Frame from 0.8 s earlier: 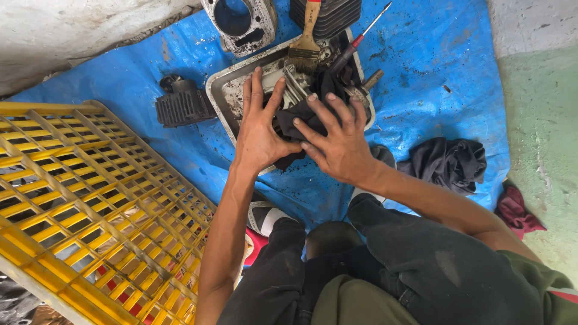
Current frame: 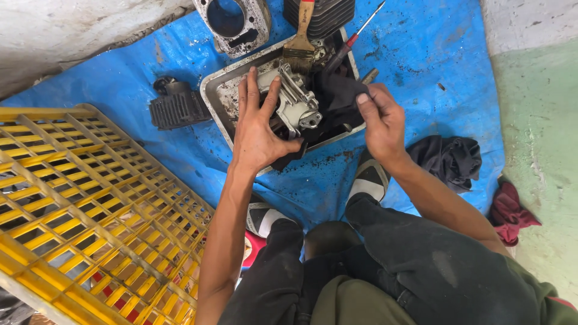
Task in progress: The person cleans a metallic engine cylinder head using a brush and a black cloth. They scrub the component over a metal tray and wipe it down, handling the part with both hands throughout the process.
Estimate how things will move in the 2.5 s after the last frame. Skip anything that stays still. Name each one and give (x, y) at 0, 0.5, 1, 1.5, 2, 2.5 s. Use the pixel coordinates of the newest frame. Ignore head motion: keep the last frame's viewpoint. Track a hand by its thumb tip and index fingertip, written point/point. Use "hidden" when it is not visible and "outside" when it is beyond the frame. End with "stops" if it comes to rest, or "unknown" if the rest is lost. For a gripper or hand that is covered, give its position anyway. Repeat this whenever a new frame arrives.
black wiping cloth: (340, 99) (318, 103) (329, 102) (327, 98) (336, 99) (334, 95)
right hand: (359, 102)/(351, 96) (316, 136)/(310, 115) (333, 118)/(332, 110) (323, 131)/(322, 122) (348, 120)/(348, 102) (329, 53)/(326, 45)

